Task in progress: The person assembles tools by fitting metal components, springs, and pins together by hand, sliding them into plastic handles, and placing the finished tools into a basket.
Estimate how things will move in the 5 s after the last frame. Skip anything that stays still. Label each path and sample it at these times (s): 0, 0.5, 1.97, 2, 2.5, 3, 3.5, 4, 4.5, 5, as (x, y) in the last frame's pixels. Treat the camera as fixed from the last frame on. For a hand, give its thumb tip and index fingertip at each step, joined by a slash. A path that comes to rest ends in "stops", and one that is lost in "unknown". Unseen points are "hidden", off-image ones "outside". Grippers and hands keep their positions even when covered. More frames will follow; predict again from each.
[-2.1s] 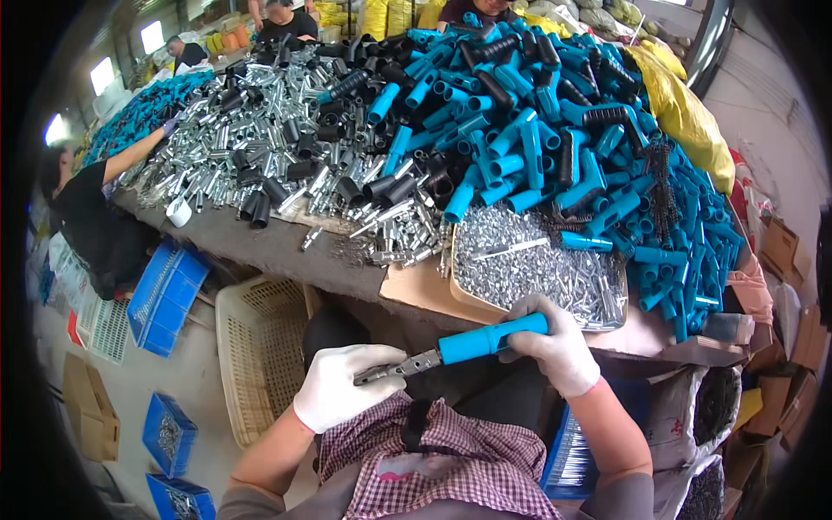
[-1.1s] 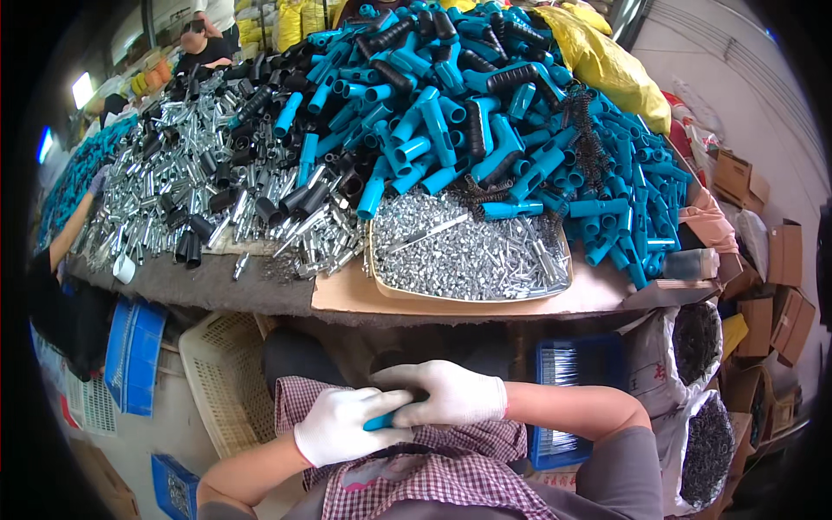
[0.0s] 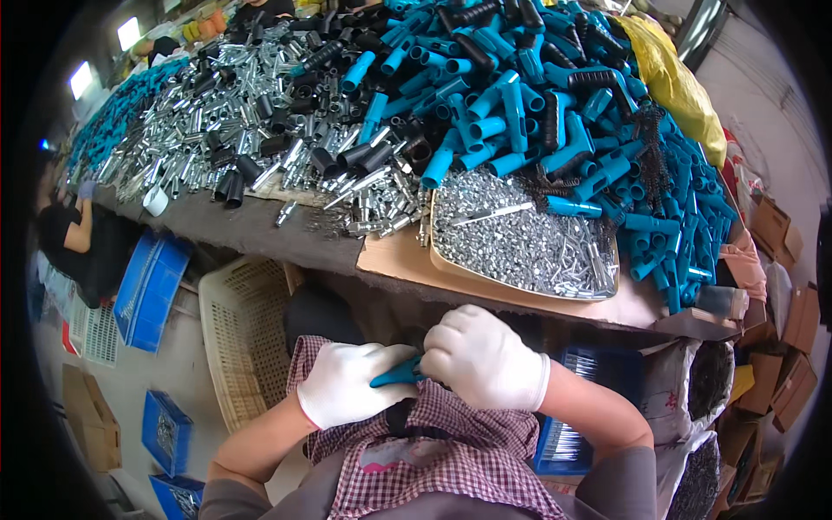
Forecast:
teal plastic slotted tube: (403, 373) (424, 381) (420, 350) (419, 350) (434, 368) (424, 370) (426, 369) (433, 372) (425, 372) (438, 360)
left hand: (413, 394)/(410, 356) (426, 404)/(425, 367) (405, 371)/(409, 333) (405, 371)/(409, 332) (415, 385)/(427, 320) (411, 380)/(435, 318) (411, 383)/(435, 322) (409, 385)/(433, 324) (415, 391)/(432, 326) (417, 380)/(428, 340)
right hand: (436, 379)/(437, 369) (440, 387)/(445, 365) (530, 240)/(537, 237) (521, 248)/(525, 244) (430, 352)/(436, 341) (429, 361)/(443, 343) (436, 381)/(438, 352) (437, 392)/(433, 348) (439, 386)/(435, 353) (455, 362)/(453, 338)

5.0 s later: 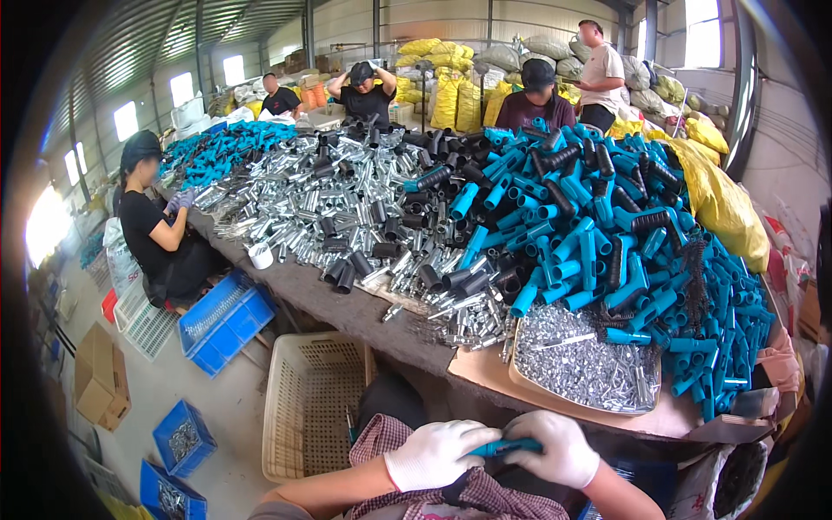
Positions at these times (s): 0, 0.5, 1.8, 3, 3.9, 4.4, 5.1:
teal plastic slotted tube: (502, 447) (496, 449) (490, 419) (427, 404) (438, 407) (485, 450) (501, 458)
steel cylinder with holes: hidden (500, 452) (489, 420) (406, 457) (410, 459) (449, 477) hidden
black plastic sleeve: hidden hidden hidden (511, 283) (495, 364) (511, 424) (505, 456)
left hand: (480, 462)/(498, 431) (474, 466)/(489, 437) (473, 447)/(478, 416) (406, 405)/(428, 407) (423, 415)/(435, 404) (476, 437)/(491, 435) (505, 486)/(505, 439)
right hand: (516, 450)/(518, 431) (577, 386)/(585, 383) (486, 442)/(495, 439) (518, 296)/(523, 290) (508, 356)/(512, 347) (517, 435)/(524, 394) (612, 347)/(618, 347)

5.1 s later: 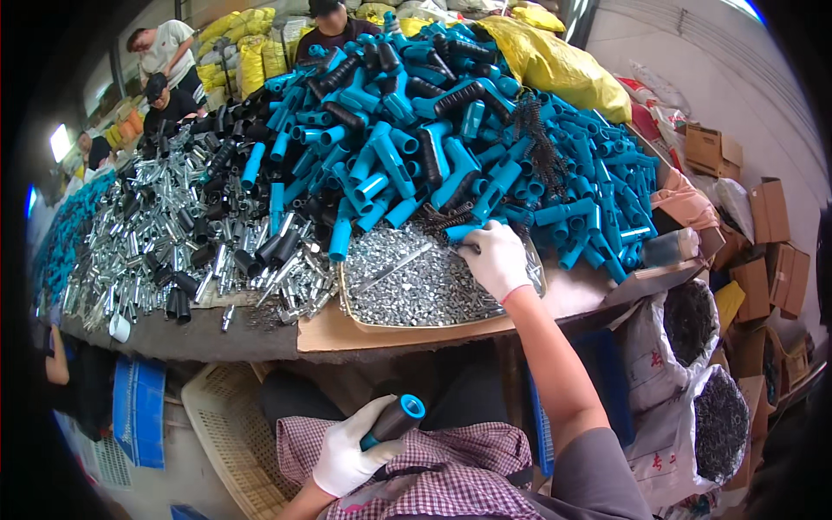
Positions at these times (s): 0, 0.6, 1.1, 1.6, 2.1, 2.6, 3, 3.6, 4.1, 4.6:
teal plastic slotted tube: (391, 422) (352, 415) (325, 395) (320, 398) (317, 400) (367, 431) (350, 445) (357, 458) (358, 465) (349, 449)
black plastic sleeve: (395, 419) (360, 410) (327, 393) (322, 397) (318, 399) (372, 426) (358, 443) (365, 456) (371, 456) (358, 446)
dark coil spring: (464, 238) (383, 392) (350, 362) (347, 363) (341, 361) hidden hidden hidden hidden hidden
teal and black pistol-grip handle: hidden hidden hidden (401, 83) (411, 205) (412, 357) (421, 423) (422, 418) (426, 438) (433, 405)
left hand: (413, 451)/(386, 399) (363, 429)/(343, 381) (348, 419)/(320, 373) (334, 415)/(320, 388) (343, 424)/(309, 379) (380, 454)/(359, 407) (359, 470)/(353, 425) (355, 480)/(368, 450) (360, 473)/(376, 451) (349, 474)/(347, 419)
right hand: (466, 247)/(474, 244) (383, 379)/(375, 372) (357, 190)/(356, 181) (389, 93)/(414, 78) (425, 162)/(391, 171) (450, 319)/(403, 328) (422, 442)/(387, 415) (418, 440)/(385, 442) (420, 441)/(396, 438) (445, 331)/(405, 328)

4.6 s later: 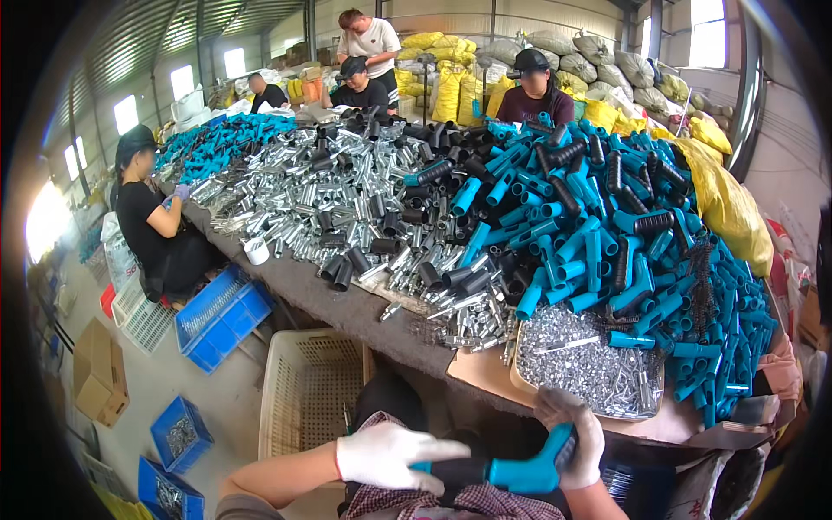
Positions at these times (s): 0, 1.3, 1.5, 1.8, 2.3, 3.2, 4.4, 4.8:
teal plastic slotted tube: (449, 469) (436, 434) (443, 464) (448, 460) (480, 438) (481, 451) (491, 475) (487, 477)
steel cylinder with holes: hidden hidden hidden hidden (472, 408) (462, 430) (468, 473) (465, 477)
black plastic sleeve: (459, 471) (442, 433) (449, 462) (462, 452) (483, 465) hidden hidden hidden
teal and black pistol-grip handle: (543, 464) (515, 429) (516, 454) (519, 453) (488, 484) (550, 476) (541, 468) (539, 465)
steel nozzle tip: hidden hidden hidden hidden (459, 342) (433, 409) (446, 467) (445, 475)
left hand: (437, 488)/(461, 445) (432, 450)/(434, 432) (431, 477)/(434, 459) (436, 463)/(433, 447) (453, 346)/(457, 341) (445, 417)/(437, 407) (437, 476)/(450, 461) (438, 488)/(452, 466)
right hand: (590, 410)/(553, 395) (554, 434)/(528, 427) (540, 452)/(525, 439) (461, 456)/(470, 424) (467, 446)/(466, 433) (468, 456)/(476, 424) (467, 487)/(460, 467) (468, 490)/(458, 473)

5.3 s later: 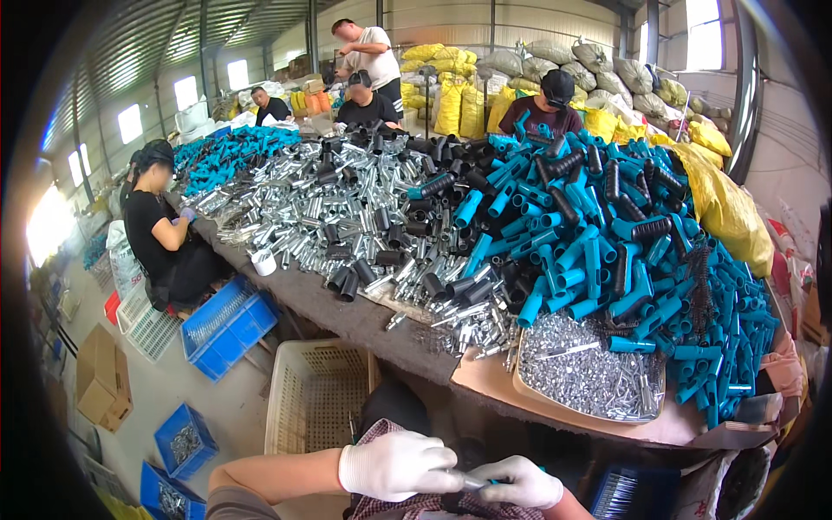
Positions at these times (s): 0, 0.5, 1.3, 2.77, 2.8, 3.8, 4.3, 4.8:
teal plastic slotted tube: (491, 484) (494, 486) (499, 477) (516, 496) (516, 496) (517, 503) (515, 506) (528, 468)
steel cylinder with holes: (473, 482) (475, 486) (477, 472) (496, 484) (494, 475) (496, 495) (488, 487) (577, 455)
teal and black pistol-grip handle: hidden hidden (558, 471) hidden hidden hidden hidden (437, 481)
steel nozzle tip: (455, 477) (453, 472) (450, 463) hidden hidden hidden hidden (599, 446)
left hand: (435, 486)/(463, 475) (442, 491)/(469, 475) (451, 480)/(459, 458) (458, 493)/(484, 481) (463, 485)/(484, 469) (461, 509)/(482, 497) (470, 494)/(480, 475) (439, 491)/(462, 457)
right hand: (475, 496)/(465, 479) (477, 499)/(467, 482) (473, 488)/(475, 466) (497, 494)/(486, 495) (490, 489)/(486, 483) (503, 499)/(489, 500) (494, 498)/(484, 484) (628, 419)/(608, 427)

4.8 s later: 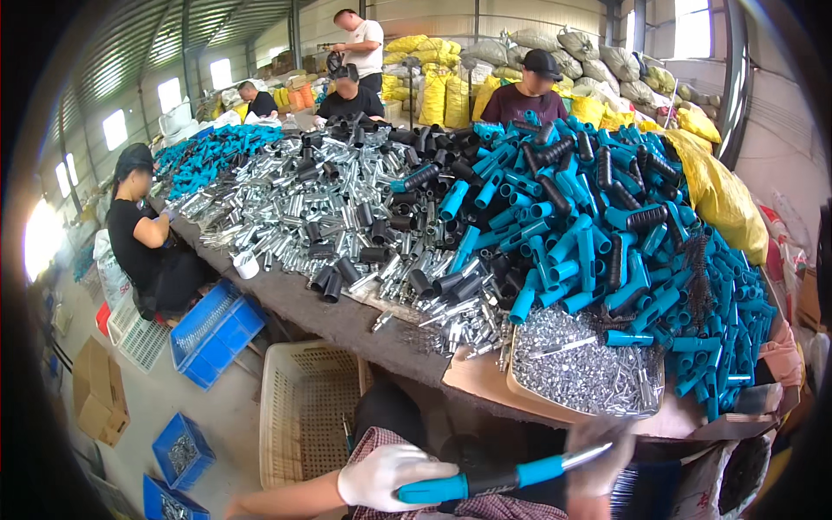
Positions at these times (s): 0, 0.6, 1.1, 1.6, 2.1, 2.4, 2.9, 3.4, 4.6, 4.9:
teal plastic slotted tube: (526, 473) (466, 455) (464, 451) hidden hidden hidden hidden (319, 436) hidden hidden
steel cylinder with holes: (577, 458) hidden hidden hidden hidden hidden hidden (314, 420) hidden hidden
black plastic sleeve: (491, 481) (453, 461) (451, 457) hidden hidden hidden hidden (323, 449) hidden hidden
teal and black pistol-grip handle: (433, 490) hidden hidden hidden hidden hidden (426, 432) (323, 463) hidden hidden
steel nozzle tip: (599, 448) hidden hidden hidden hidden hidden hidden (309, 407) hidden hidden
left hand: (435, 500)/(456, 465) (455, 470)/(456, 449) (457, 465)/(452, 454) (477, 467)/(469, 452) (470, 467)/(463, 456) (471, 469)/(464, 457) (413, 455)/(405, 433) (325, 473)/(321, 464) (393, 346)/(395, 333) (431, 316)/(437, 305)
right hand: (628, 417)/(607, 426) (484, 403)/(478, 405) (473, 411)/(471, 413) (469, 434)/(472, 433) (467, 432)/(469, 429) (468, 436)/(468, 431) (504, 441)/(499, 436) (507, 474)/(506, 468) (464, 394)/(457, 384) (450, 384)/(448, 376)

